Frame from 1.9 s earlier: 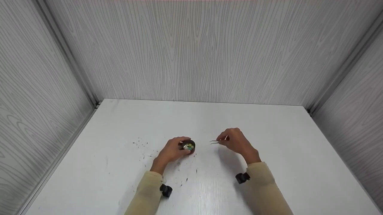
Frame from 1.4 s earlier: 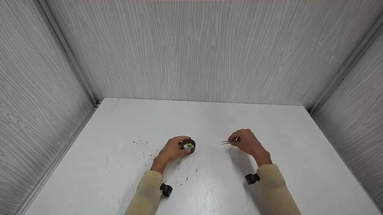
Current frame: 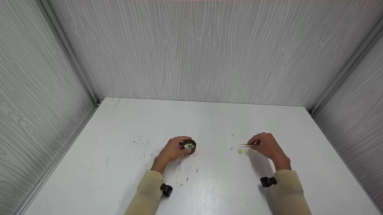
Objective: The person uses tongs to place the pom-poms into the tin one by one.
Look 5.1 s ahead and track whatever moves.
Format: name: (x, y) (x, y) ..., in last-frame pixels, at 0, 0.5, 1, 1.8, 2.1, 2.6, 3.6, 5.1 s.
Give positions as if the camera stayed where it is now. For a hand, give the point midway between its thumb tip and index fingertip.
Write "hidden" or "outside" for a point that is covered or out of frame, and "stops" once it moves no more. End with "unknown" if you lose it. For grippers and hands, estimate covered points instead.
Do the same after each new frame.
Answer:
metal tweezers: (250, 145) (249, 147) (250, 148) (252, 150) (251, 149) (250, 148) (243, 145) (217, 140)
yellow pom-pom: (240, 152) (240, 152) (240, 152) (243, 152) (243, 152) (241, 151) (233, 148) (207, 143)
right hand: (247, 143) (247, 144) (248, 146) (249, 147) (249, 146) (248, 145) (240, 143) (214, 138)

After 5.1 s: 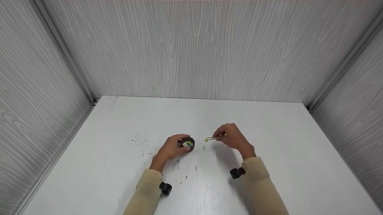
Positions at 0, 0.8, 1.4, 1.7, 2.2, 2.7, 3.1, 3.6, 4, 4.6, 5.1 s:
metal tweezers: (215, 137) (204, 138) (198, 139) (197, 139) (199, 138) (209, 137) (220, 137) (230, 138) (233, 139) (238, 140) (240, 141)
yellow pom-pom: (206, 140) (195, 141) (190, 141) (188, 142) (188, 143) hidden hidden hidden hidden hidden hidden
right hand: (212, 135) (202, 135) (194, 135) (193, 135) (196, 136) (206, 135) (217, 135) (226, 136) (230, 137) (234, 138) (239, 139)

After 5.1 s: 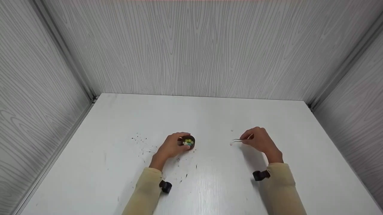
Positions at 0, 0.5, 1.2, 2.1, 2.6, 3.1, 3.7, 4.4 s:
metal tweezers: (241, 140) (241, 141) (240, 142) (237, 139) (228, 137) (218, 135) (207, 136) (199, 137)
white pom-pom: (231, 144) (231, 144) (231, 143) (227, 141) (218, 140) (209, 138) (198, 140) (191, 141)
right hand: (239, 138) (239, 139) (238, 139) (235, 136) (226, 135) (216, 133) (205, 134) (196, 134)

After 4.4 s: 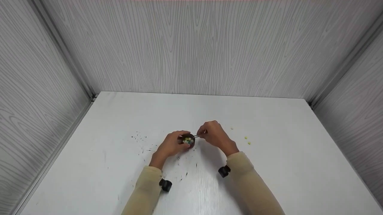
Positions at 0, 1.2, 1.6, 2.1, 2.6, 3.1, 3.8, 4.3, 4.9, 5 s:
metal tweezers: (199, 136) (211, 131) (221, 125) (232, 124) (239, 125) (240, 126) (238, 125) (233, 124) (226, 124) (225, 124)
small white pom-pom: (232, 128) (232, 128) (232, 128) (232, 128) (232, 128) (232, 128) (230, 127) (224, 126) (217, 126) (216, 127)
right hand: (196, 132) (209, 128) (218, 123) (229, 121) (237, 122) (239, 122) (237, 122) (231, 121) (224, 122) (222, 121)

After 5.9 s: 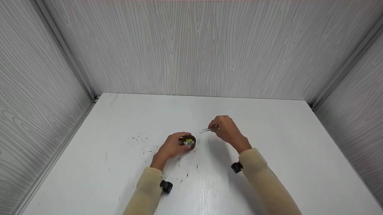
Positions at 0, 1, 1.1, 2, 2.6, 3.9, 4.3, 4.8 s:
metal tweezers: (210, 129) (199, 134) (199, 134) (203, 134) (214, 132) (242, 133) (248, 134) (253, 136)
small white pom-pom: (201, 132) (191, 138) (191, 138) hidden hidden hidden hidden hidden
right hand: (208, 126) (197, 130) (196, 130) (200, 131) (211, 129) (239, 131) (245, 132) (249, 134)

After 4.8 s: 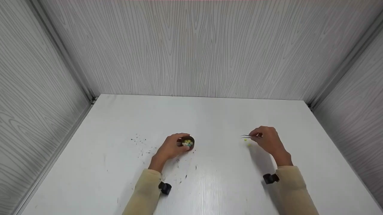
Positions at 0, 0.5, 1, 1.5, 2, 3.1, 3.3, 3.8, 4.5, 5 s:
metal tweezers: (251, 136) (255, 136) (256, 138) (256, 138) (256, 139) (250, 136) (246, 135) (228, 134) (208, 135) (201, 137)
yellow pom-pom: (245, 140) (245, 140) (245, 140) (245, 140) (246, 140) (240, 137) (235, 137) (218, 135) (199, 138) (191, 140)
right hand: (248, 134) (253, 134) (254, 135) (253, 136) (254, 136) (248, 134) (243, 133) (225, 131) (206, 132) (198, 134)

